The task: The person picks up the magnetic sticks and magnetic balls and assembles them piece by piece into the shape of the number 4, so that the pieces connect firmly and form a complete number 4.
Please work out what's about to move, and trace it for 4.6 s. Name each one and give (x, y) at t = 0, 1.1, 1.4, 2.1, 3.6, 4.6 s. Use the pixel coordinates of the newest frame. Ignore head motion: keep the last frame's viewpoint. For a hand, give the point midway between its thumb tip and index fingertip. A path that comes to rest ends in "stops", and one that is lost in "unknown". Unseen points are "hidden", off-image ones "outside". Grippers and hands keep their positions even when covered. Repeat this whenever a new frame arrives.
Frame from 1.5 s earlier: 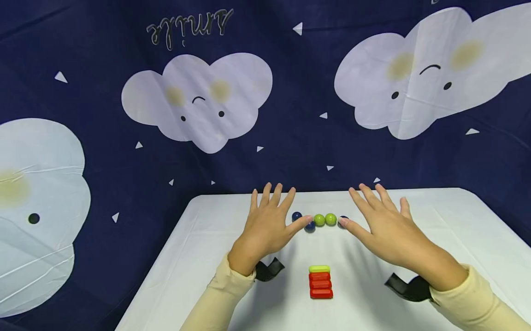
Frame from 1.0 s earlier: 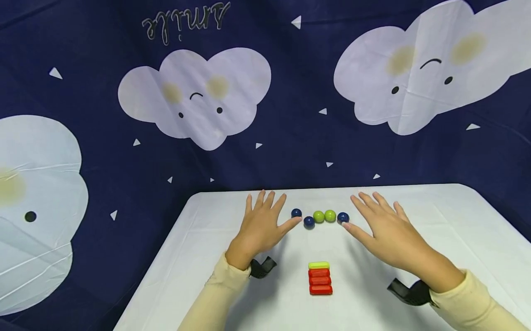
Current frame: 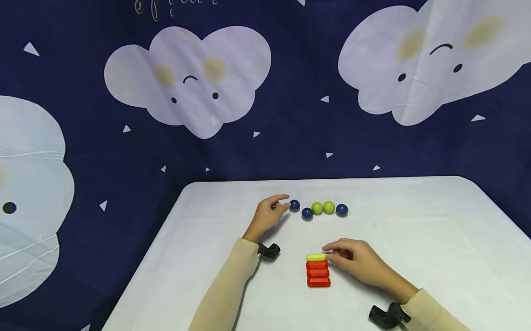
blue magnetic ball: (295, 205) (293, 204) (289, 211) (295, 229) (306, 237) (303, 229)
yellow-green magnetic stick: (316, 257) (316, 257) (318, 257) (318, 252) (318, 246) (303, 243)
left hand: (291, 201) (294, 206) (290, 210) (296, 228) (307, 235) (304, 227)
right hand: (326, 255) (323, 258) (324, 259) (325, 253) (323, 253) (307, 252)

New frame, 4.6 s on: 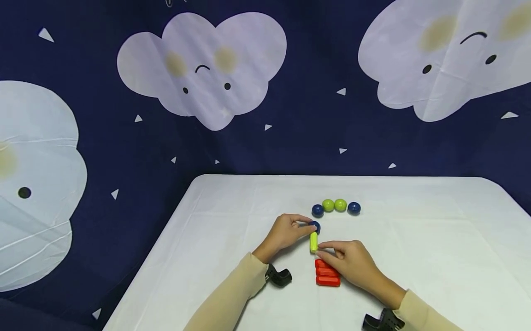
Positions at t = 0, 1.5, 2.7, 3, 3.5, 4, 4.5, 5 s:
blue magnetic ball: (354, 209) (354, 209) (352, 213) (349, 218) (337, 232) (327, 244) (322, 250) (320, 253)
right hand: (318, 251) (356, 205) (352, 213) (349, 219) (337, 233) (327, 246) (321, 252) (320, 254)

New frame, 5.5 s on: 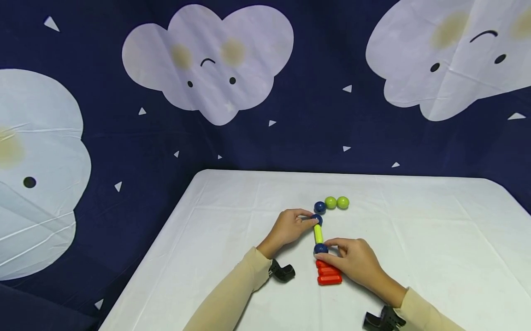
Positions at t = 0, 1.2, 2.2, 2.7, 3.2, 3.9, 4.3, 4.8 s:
red magnetic stick: (324, 264) (324, 264) (328, 261) (329, 261) (331, 260) (335, 256) (341, 249) (341, 248)
left hand: (317, 219) (318, 244) (319, 247) stops
right hand: (321, 251) (320, 249) (337, 263) (336, 263) (338, 263) (343, 259) (349, 254) (349, 250)

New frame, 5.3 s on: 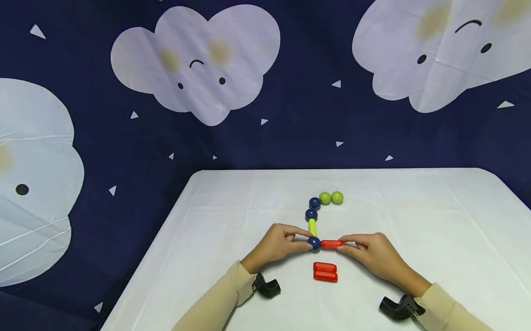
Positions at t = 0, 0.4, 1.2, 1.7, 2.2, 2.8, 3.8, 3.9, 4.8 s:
right hand: (339, 246) (338, 248) (338, 249) (342, 240) (342, 210) (337, 196) (340, 192) (340, 192) (343, 205)

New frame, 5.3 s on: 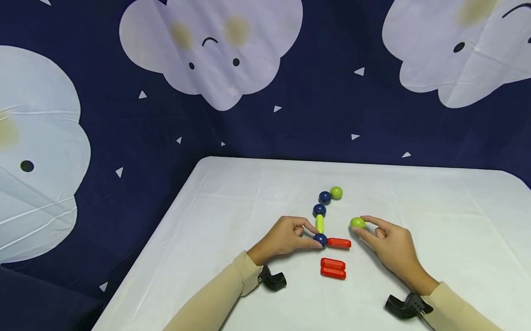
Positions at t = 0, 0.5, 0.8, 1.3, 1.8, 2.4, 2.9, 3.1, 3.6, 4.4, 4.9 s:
green magnetic ball: (358, 224) (360, 245) (359, 245) (360, 246) (360, 247) stops
red magnetic stick: (334, 273) (334, 273) (334, 273) (334, 273) (334, 273) (334, 273) (334, 273) (334, 273) (334, 275) (340, 277) (355, 264)
right hand: (359, 225) (359, 247) (358, 248) (358, 248) (359, 248) (360, 250) (349, 271) (346, 279) (343, 280) (351, 278) (366, 263)

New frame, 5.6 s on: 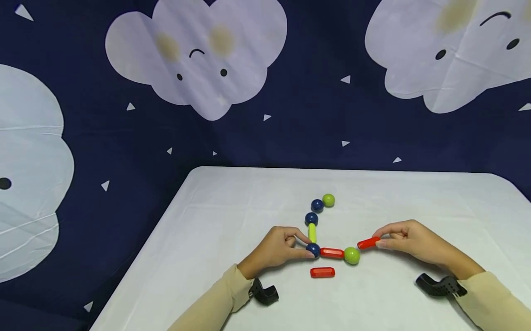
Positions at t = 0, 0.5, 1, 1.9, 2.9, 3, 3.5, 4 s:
red magnetic stick: (369, 243) (359, 241) (351, 241) stops
green magnetic ball: (329, 200) (329, 200) (329, 200) (329, 200) (329, 199) (329, 200) (343, 210) (352, 221)
right hand: (378, 242) (363, 233) (350, 232) (347, 217) (330, 200) (330, 200) (344, 208) (353, 222)

